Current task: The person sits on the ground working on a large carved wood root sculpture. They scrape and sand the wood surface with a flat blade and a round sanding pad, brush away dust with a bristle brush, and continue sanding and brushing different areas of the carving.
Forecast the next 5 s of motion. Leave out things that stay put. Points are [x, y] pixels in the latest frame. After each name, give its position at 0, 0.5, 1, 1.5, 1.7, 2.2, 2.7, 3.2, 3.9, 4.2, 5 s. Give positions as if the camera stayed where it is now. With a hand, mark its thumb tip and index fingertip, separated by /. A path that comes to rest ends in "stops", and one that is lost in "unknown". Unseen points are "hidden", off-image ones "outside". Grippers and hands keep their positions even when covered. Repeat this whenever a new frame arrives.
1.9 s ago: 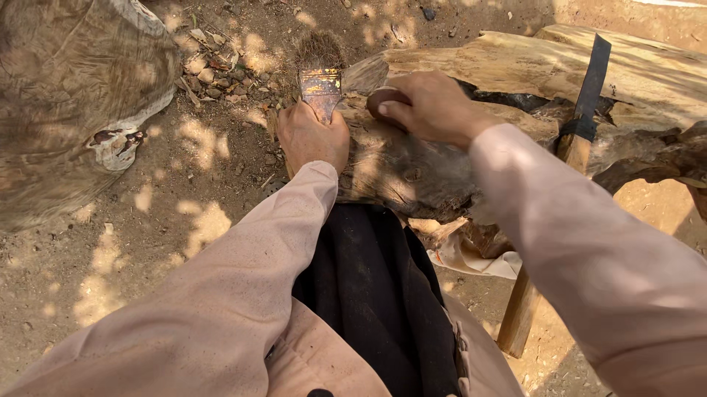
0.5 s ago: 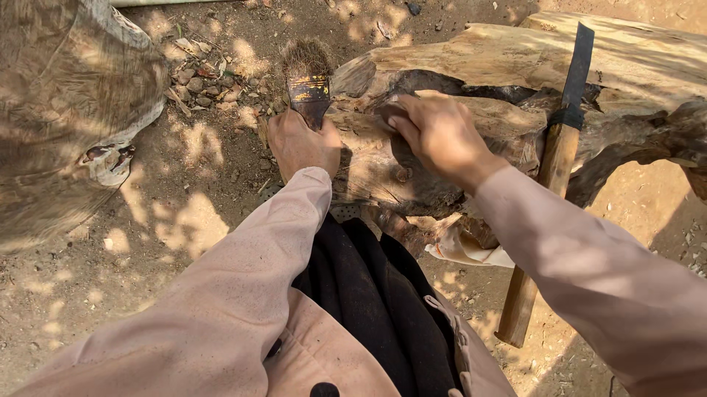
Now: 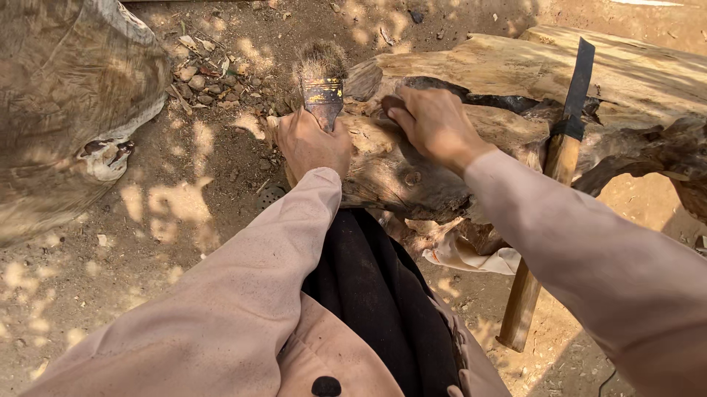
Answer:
bristle paint brush: [321, 89] [331, 96] [338, 98] [341, 96] [336, 99] [326, 100] [318, 97] [312, 96] [303, 94] [301, 91] [315, 90]
round sanding pad: [395, 108] [394, 97] [403, 97] [401, 99] [441, 142] [475, 190] [518, 158] [444, 175] [422, 207] [471, 158] [407, 167]
left hand: [337, 124]/[325, 126] [347, 129]/[327, 128] [352, 134]/[331, 132] [349, 133]/[326, 123] [345, 131]/[330, 129] [339, 133]/[326, 123] [332, 128]/[321, 129] [329, 127]/[319, 130] [321, 123]/[310, 124] [318, 121]/[307, 121] [332, 121]/[318, 125]
right hand: [395, 109]/[407, 103] [399, 105]/[411, 103] [410, 102]/[424, 104] [405, 105]/[415, 94] [426, 139]/[431, 131] [460, 179]/[465, 173] [497, 155]/[500, 152] [462, 167]/[468, 171] [444, 194]/[447, 198] [451, 164]/[457, 165] [415, 173]/[423, 170]

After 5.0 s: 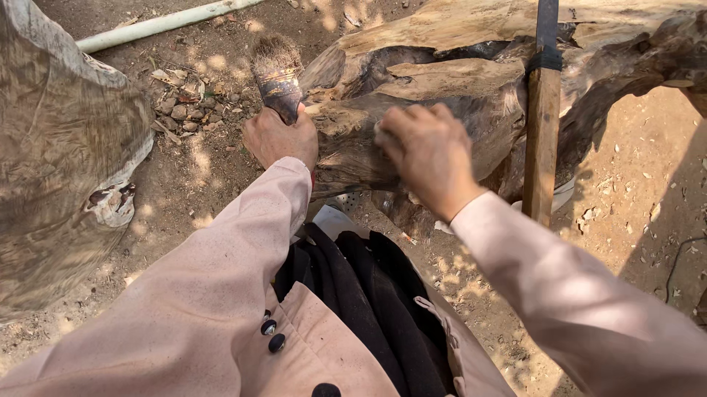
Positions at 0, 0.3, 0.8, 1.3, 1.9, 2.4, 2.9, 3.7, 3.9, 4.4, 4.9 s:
bristle paint brush: [278, 83] [284, 81] [287, 78] [291, 74] [294, 73] stops
round sanding pad: [384, 136] [481, 124] [388, 176] [409, 161] [443, 122] [395, 153] [410, 131] [393, 157] [400, 139] [394, 138] [405, 118]
left hand: [303, 110]/[291, 118] [307, 113]/[289, 123] [311, 110]/[292, 120] [312, 105]/[294, 114] [315, 101]/[299, 111] [318, 103]/[300, 113] [321, 104]/[304, 109] stops
right hand: [393, 139]/[401, 135] [441, 132]/[442, 140] [408, 180]/[416, 181] [412, 168]/[417, 161] [421, 149]/[419, 124] [380, 162]/[393, 127] [397, 141]/[397, 135] [398, 144]/[398, 139] [399, 141]/[402, 136] [393, 143]/[411, 97] [394, 135]/[405, 98]

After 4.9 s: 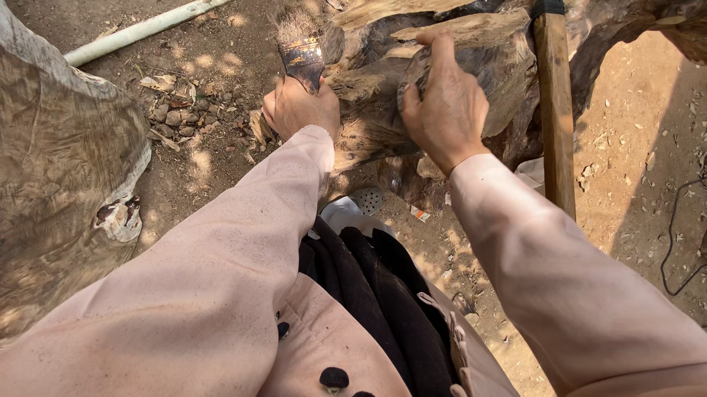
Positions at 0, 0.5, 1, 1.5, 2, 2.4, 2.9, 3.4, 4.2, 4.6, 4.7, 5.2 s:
round sanding pad: [415, 79] [424, 88] [389, 131] [388, 127] [429, 94] [440, 104] [420, 101] [404, 117] [400, 136] [420, 92] [398, 110] [397, 101]
right hand: [405, 99]/[414, 59] [418, 120]/[416, 74] [406, 137]/[409, 125] [396, 123]/[395, 111] [400, 124]/[427, 104] [417, 131]/[428, 94] [401, 127]/[421, 108] [389, 135]/[406, 118] [385, 131]/[405, 117] [389, 112]/[409, 105] [379, 125]/[399, 115] [358, 127]/[386, 115]

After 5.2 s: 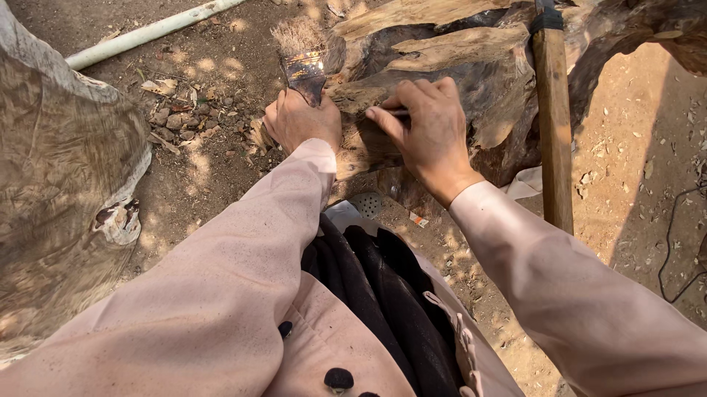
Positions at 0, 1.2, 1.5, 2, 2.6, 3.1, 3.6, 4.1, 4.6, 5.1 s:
bristle paint brush: [303, 65] [303, 59] [303, 61] [298, 79] [297, 84] [295, 84] [293, 84] [293, 86] [293, 89] [297, 91]
round sanding pad: [395, 112] hidden hidden [368, 154] [366, 134] [370, 156] [420, 140] [395, 149] [426, 171] [470, 125]
left hand: [325, 96]/[310, 100] [321, 88]/[309, 92] [320, 89]/[312, 92] [314, 105]/[305, 104] [311, 113]/[311, 107] [309, 114]/[310, 107] [309, 114]/[312, 107] [307, 114]/[311, 107] [309, 119]/[312, 112] [310, 122]/[314, 112]
right hand: [357, 137]/[384, 125] [380, 115]/[372, 107] [383, 107]/[383, 110] [377, 151]/[384, 143] [385, 140]/[391, 141] [375, 158]/[380, 156] [398, 155]/[393, 147] [412, 157]/[411, 149] [431, 165]/[436, 158] [439, 143]/[444, 138]

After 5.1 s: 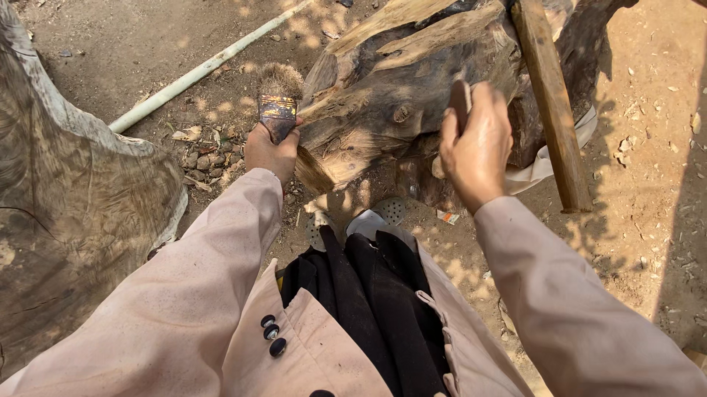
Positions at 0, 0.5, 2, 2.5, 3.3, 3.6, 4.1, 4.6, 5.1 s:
bristle paint brush: [278, 106] [295, 107] [426, 18] [492, 64] [506, 97] [518, 93] [513, 82] [511, 82] [518, 85]
round sanding pad: [460, 103] [465, 99] [539, 38] [629, 66] [615, 134] [628, 130] [669, 98] [633, 106] [656, 102]
large carved wood root: [481, 44] [481, 44] outside outside outside outside outside outside outside
left hand: [297, 134]/[300, 124] [311, 133]/[314, 123] [444, 79]/[437, 62] [489, 103]/[478, 89] [508, 135]/[496, 115] [519, 135]/[509, 113] [516, 126]/[503, 100] [516, 124]/[500, 104] [519, 126]/[505, 101]
right hand: [429, 129]/[434, 123] [463, 113]/[453, 110] [549, 77]/[566, 60] [595, 87]/[609, 84] [618, 132]/[638, 128] [639, 124]/[651, 122] [645, 108]/[657, 107] [630, 105]/[645, 108] [638, 114]/[652, 110]

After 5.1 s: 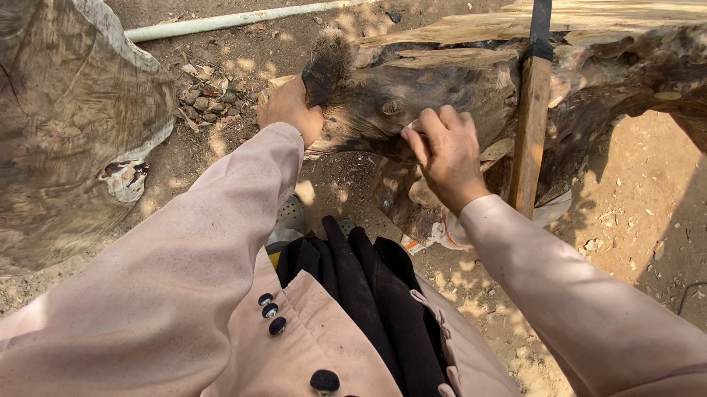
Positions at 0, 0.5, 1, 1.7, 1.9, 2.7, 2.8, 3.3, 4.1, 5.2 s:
bristle paint brush: [324, 73] [329, 76] [330, 82] [328, 81] [325, 80] [285, 78] [283, 76] [294, 78] [271, 104] [298, 98]
round sanding pad: [413, 128] [389, 137] [416, 129] [411, 132] [395, 128] [366, 110] [364, 114] [341, 141] [341, 130] hidden
large carved wood root: [492, 79] [488, 81] [485, 76] [485, 75] [482, 72] [480, 77] [486, 74] [498, 77] [517, 69] [517, 69]
left hand: [316, 114]/[314, 86] [319, 119]/[317, 93] [320, 119]/[321, 94] [316, 122]/[322, 99] [315, 121]/[321, 92] [299, 115]/[303, 99] [301, 113]/[306, 97] [305, 111]/[313, 96] [303, 123]/[308, 111] [324, 123]/[327, 119]
right hand: [396, 133]/[410, 134] [393, 134]/[408, 138] [401, 138]/[413, 135] [415, 142]/[410, 136] [412, 134]/[412, 130] [353, 120]/[364, 115] [354, 117]/[367, 114] [353, 132]/[358, 127] [353, 128]/[336, 111] [353, 122]/[343, 111]

